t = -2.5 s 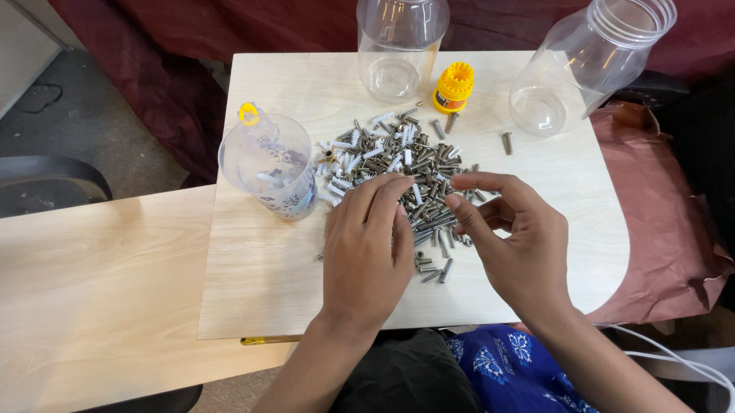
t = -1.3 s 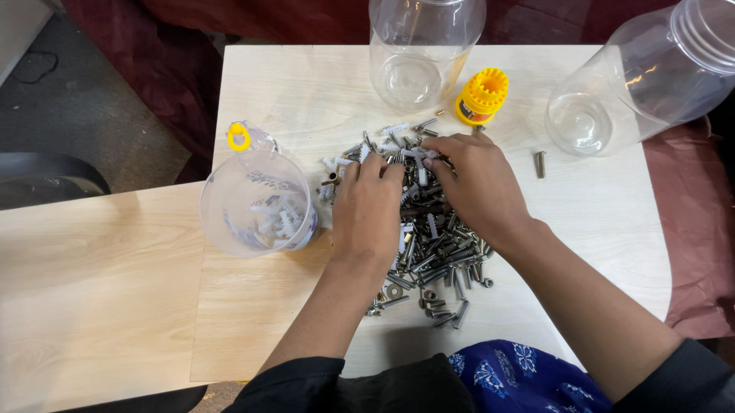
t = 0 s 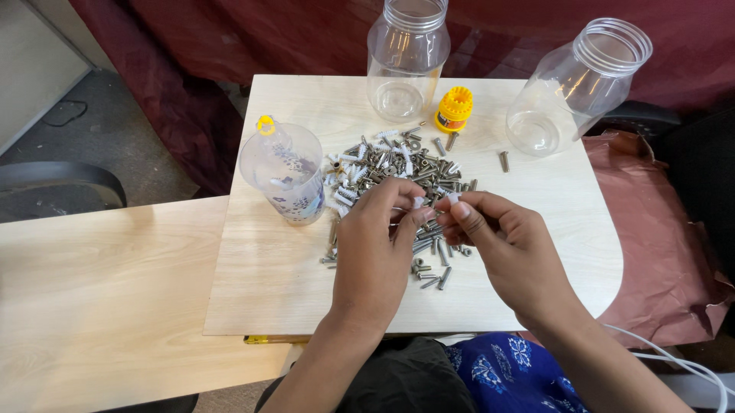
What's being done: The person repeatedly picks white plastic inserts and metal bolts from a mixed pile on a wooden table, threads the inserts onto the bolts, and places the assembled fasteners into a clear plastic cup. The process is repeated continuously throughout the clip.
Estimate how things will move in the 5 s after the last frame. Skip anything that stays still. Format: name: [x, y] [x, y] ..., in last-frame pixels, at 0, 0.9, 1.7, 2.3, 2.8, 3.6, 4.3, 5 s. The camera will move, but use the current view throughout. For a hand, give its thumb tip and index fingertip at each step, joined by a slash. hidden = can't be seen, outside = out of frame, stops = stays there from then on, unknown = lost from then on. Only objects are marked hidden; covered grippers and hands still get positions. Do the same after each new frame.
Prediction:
white plastic insert: [418, 203] [423, 200] [424, 209] [429, 183] [418, 177] [382, 184] hidden hidden
white plastic insert: [451, 198] [460, 216] [461, 199] [442, 189] [447, 197] [407, 192] [289, 153] hidden
left hand: [428, 207]/[420, 194] [417, 209]/[429, 186] [444, 218]/[425, 199] [422, 194]/[432, 165] [422, 186]/[421, 158] [381, 189]/[387, 168] [255, 180]/[260, 163] [244, 184]/[250, 149]
right hand: [458, 208]/[439, 209] [445, 232]/[463, 226] [456, 204]/[448, 191] [449, 197]/[446, 195] [451, 192]/[437, 181] [403, 199]/[400, 188] [290, 176]/[292, 159] [278, 191]/[277, 172]

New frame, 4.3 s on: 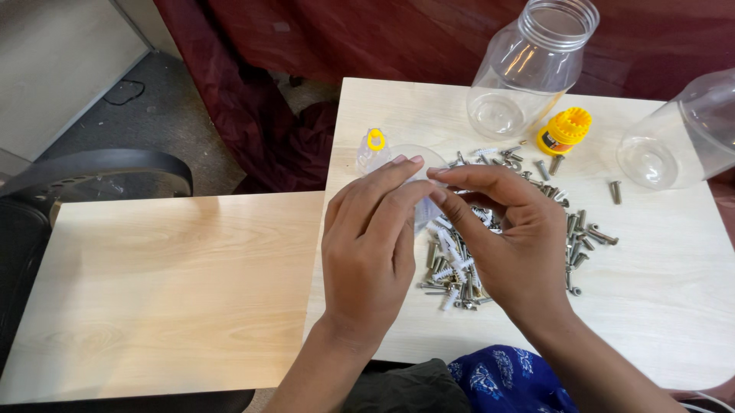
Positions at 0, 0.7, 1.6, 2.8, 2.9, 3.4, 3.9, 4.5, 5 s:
white plastic insert: hidden hidden hidden [496, 137] [494, 140] [496, 143] [548, 228] [564, 232] [569, 234]
left hand: [411, 202]/[426, 185] [374, 198]/[389, 162] [508, 219]/[535, 186] [490, 177]/[498, 143] [488, 175]/[495, 150] [493, 179]/[503, 147] [559, 231]/[558, 224] [564, 240]/[568, 219] [568, 239]/[570, 218]
right hand: [439, 197]/[440, 177] [408, 208]/[408, 187] [532, 215]/[532, 200] [518, 166]/[514, 142] [517, 166]/[513, 147] [528, 178]/[532, 165] [578, 240]/[572, 235] [591, 246]/[574, 228] [586, 245]/[567, 230]

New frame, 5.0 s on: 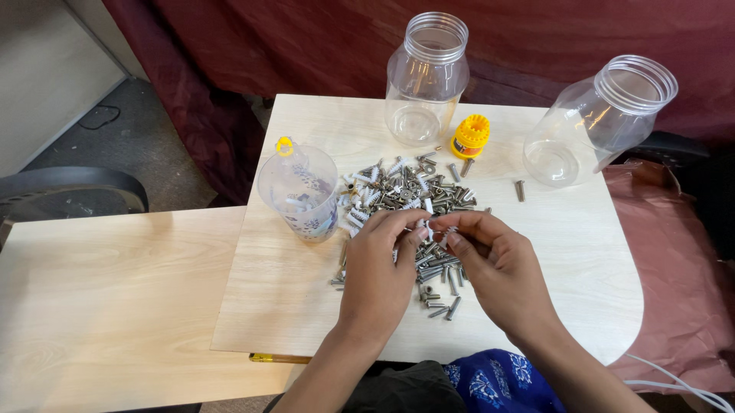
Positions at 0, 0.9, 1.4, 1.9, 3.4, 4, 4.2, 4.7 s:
white plastic insert: [448, 235] [457, 225] [458, 224] [453, 223] [411, 209] [345, 176] [310, 176] hidden
left hand: [423, 231]/[425, 212] [418, 233]/[429, 217] [415, 226]/[426, 209] [422, 229]/[419, 218] [385, 226]/[391, 207] [297, 187]/[296, 170] [287, 189]/[286, 171] [284, 197]/[289, 180]
right hand: [448, 237]/[437, 225] [451, 236]/[444, 217] [456, 230]/[444, 217] [449, 232]/[439, 217] [418, 229]/[417, 207] [344, 180]/[348, 164] [315, 188]/[319, 170] [307, 200]/[308, 180]

